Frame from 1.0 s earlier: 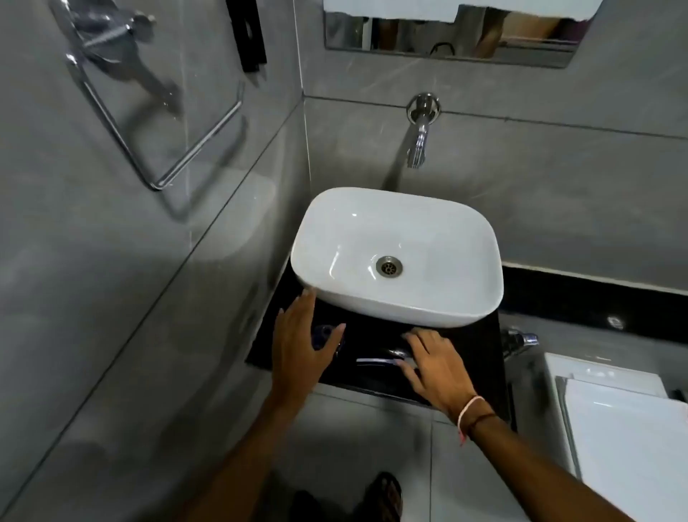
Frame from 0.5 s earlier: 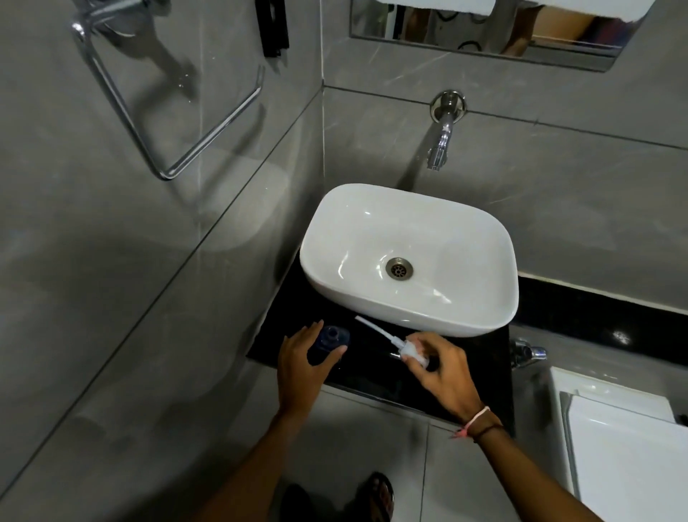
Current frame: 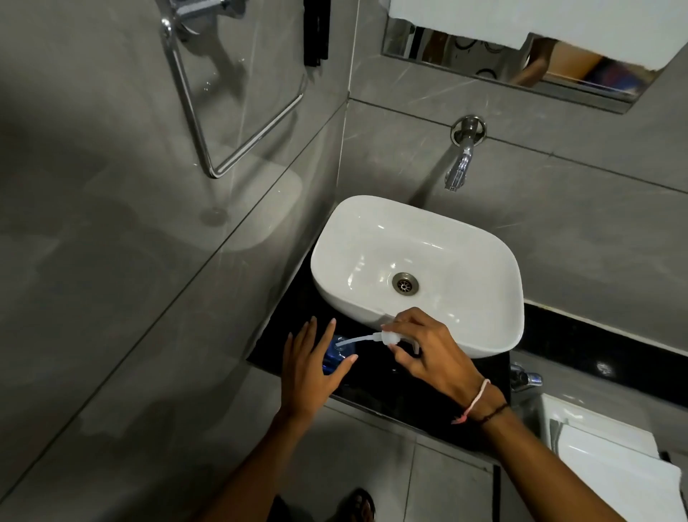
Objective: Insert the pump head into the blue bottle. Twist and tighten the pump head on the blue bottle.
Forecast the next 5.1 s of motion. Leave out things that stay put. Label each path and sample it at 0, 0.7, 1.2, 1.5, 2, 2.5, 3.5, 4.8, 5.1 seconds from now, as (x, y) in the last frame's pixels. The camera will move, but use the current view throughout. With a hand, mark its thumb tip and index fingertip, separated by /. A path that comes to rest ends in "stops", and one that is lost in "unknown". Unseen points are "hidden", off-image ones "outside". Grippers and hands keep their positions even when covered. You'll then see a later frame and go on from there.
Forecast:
white pump head with tube: (390, 338) (340, 338) (343, 343) (340, 337) (341, 338) (343, 340) (342, 341) (336, 341) (337, 342)
left hand: (356, 357)/(331, 321) (350, 357)/(327, 326) (347, 363)/(327, 325) stops
right hand: (392, 345)/(381, 328) (329, 344)/(346, 337) (338, 357)/(348, 341) (333, 351)/(345, 337) (334, 363)/(343, 340) (336, 355)/(343, 332) (332, 349)/(335, 336) (327, 345)/(324, 326) (331, 346)/(326, 331)

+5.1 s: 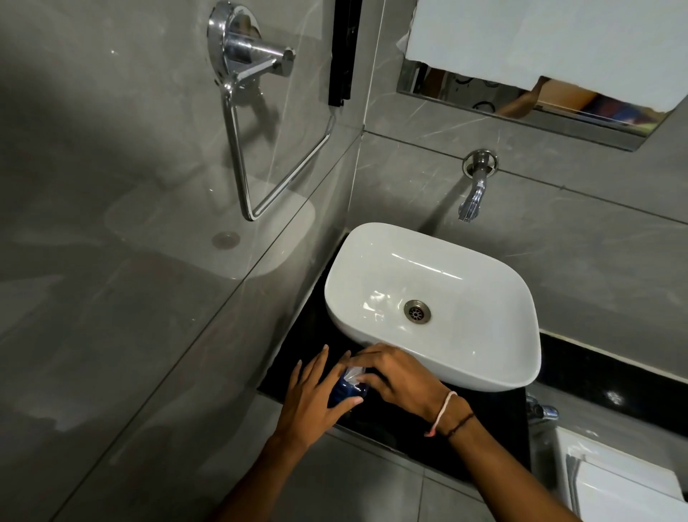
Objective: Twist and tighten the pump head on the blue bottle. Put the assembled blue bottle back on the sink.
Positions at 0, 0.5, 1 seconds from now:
white pump head with tube: (354, 376) (355, 372) (336, 357)
blue bottle: (345, 392) (347, 388) (333, 373)
left hand: (361, 396)/(345, 355) (359, 401)/(342, 361) (349, 382)/(329, 351)
right hand: (348, 380)/(343, 364) (345, 385)/(341, 350) (422, 369)/(446, 332)

